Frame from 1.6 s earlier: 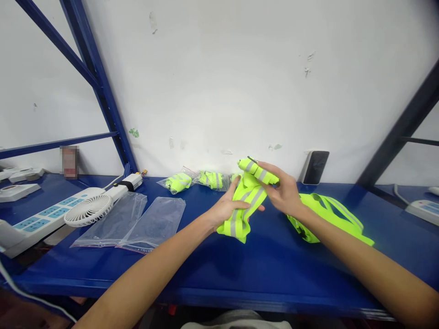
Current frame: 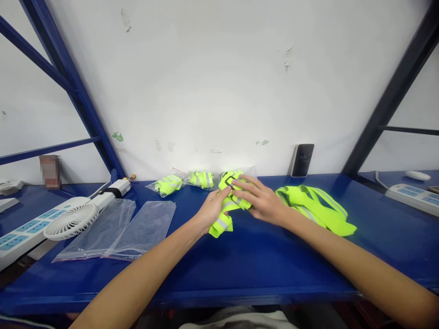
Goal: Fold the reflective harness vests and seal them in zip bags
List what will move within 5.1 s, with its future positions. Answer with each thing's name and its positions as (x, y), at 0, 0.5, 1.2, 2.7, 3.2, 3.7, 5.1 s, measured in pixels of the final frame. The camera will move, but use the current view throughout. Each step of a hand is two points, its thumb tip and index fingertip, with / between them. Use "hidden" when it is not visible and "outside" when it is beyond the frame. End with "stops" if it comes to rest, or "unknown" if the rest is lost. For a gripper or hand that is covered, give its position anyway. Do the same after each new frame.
neon yellow reflective harness vest: (229, 199) (235, 192) (251, 181) (246, 190) (253, 182) (258, 173) (241, 198)
left hand: (233, 184)/(234, 195) (235, 188)/(235, 188) (243, 205)/(236, 193) (244, 213)/(239, 207) (244, 215)/(246, 213) (239, 197)/(233, 188) (235, 208)/(236, 174)
right hand: (248, 204)/(231, 193) (239, 193)/(236, 179) (255, 181)/(258, 163) (247, 193)/(246, 172) (255, 182)/(257, 163) (263, 175)/(266, 157) (244, 209)/(241, 172)

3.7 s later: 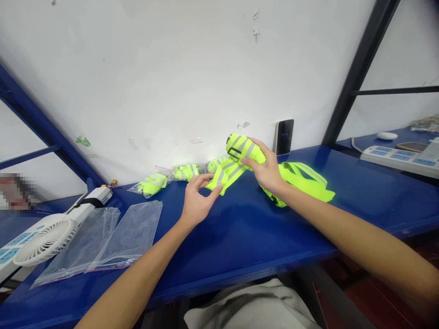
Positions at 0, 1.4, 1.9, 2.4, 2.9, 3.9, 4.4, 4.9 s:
neon yellow reflective harness vest: (238, 158) (224, 187) (221, 184) (224, 189) (222, 193) (223, 196) (222, 198) (217, 195)
clear zip bag: (130, 235) (130, 235) (130, 235) (130, 235) (130, 235) (130, 235) (130, 235) (160, 211)
left hand: (222, 186)/(216, 177) (218, 198)/(215, 163) (221, 198)/(217, 166) (221, 200)/(222, 173) (217, 203)/(221, 176) (217, 183)/(220, 182) (176, 201)/(175, 193) (172, 214)/(175, 216)
right hand: (243, 160)/(244, 140) (229, 197)/(221, 160) (228, 193)/(218, 172) (221, 201)/(216, 178) (225, 201)/(214, 190) (233, 201)/(216, 197) (232, 203)/(212, 196) (222, 202)/(211, 190)

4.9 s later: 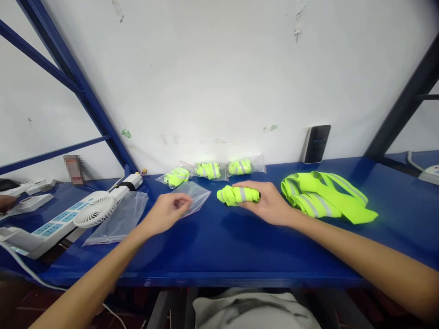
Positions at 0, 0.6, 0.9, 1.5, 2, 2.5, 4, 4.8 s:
neon yellow reflective harness vest: (238, 195) (246, 187) (242, 198) (242, 194) (238, 198) (235, 196) (230, 193) (236, 197)
clear zip bag: (184, 201) (216, 192) (211, 183) (213, 193) (215, 192) (223, 194) (235, 189) (238, 193)
left hand: (194, 205)/(196, 208) (233, 196)/(233, 198) (231, 190)/(228, 194) (234, 201)/(236, 179) (244, 207)/(244, 188) (240, 207)/(239, 189) (226, 176)/(224, 185) (236, 189)/(232, 193)
right hand: (242, 202)/(233, 189) (250, 194)/(242, 181) (256, 205)/(232, 202) (249, 199)/(235, 186) (246, 204)/(238, 197) (245, 201)/(241, 194) (247, 181)/(248, 185) (248, 187)/(245, 191)

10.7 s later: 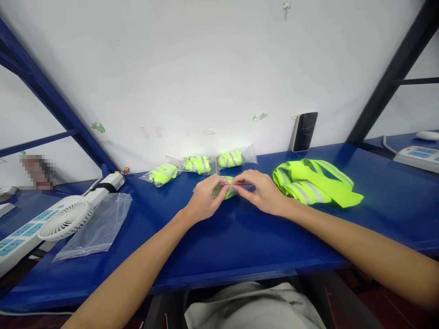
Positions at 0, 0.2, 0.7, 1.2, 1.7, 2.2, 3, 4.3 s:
neon yellow reflective harness vest: (224, 188) (223, 189) (220, 190) (220, 189) (220, 188) (219, 188) (215, 184) (220, 185)
clear zip bag: (224, 187) (223, 188) (221, 189) (221, 189) (221, 188) (220, 188) (216, 184) (224, 183)
left hand: (227, 188)/(229, 188) (227, 187)/(228, 188) (230, 191)/(229, 192) (226, 191)/(225, 193) (223, 192)/(223, 193) (229, 192)/(231, 192) (229, 193)/(225, 194) (224, 188)/(207, 194)
right hand: (235, 187)/(233, 187) (235, 186)/(233, 188) (235, 190)/(234, 192) (235, 190)/(234, 192) (235, 191)/(233, 190) (236, 190)/(234, 191) (235, 193)/(234, 193) (246, 171)/(248, 172)

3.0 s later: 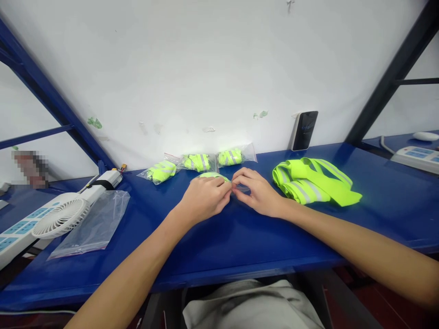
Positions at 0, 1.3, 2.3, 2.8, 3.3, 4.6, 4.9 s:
neon yellow reflective harness vest: (215, 182) (221, 183) (164, 151) (161, 158) stops
clear zip bag: (216, 182) (225, 180) (167, 152) (162, 158) stops
neon yellow reflective harness vest: (314, 181) (314, 181) (314, 181) (278, 186) (233, 186) (250, 186) (242, 191)
left hand: (229, 191)/(225, 192) (224, 186)/(207, 191) (162, 160)/(166, 145) (190, 185)/(208, 184) (230, 207)/(234, 195) (225, 203)/(205, 211) (226, 204)/(229, 202)
right hand: (235, 191)/(234, 191) (246, 168)/(248, 170) (304, 169)/(303, 161) (272, 185)/(269, 172) (238, 182)/(234, 161) (289, 130)/(288, 121) (263, 180)/(244, 163)

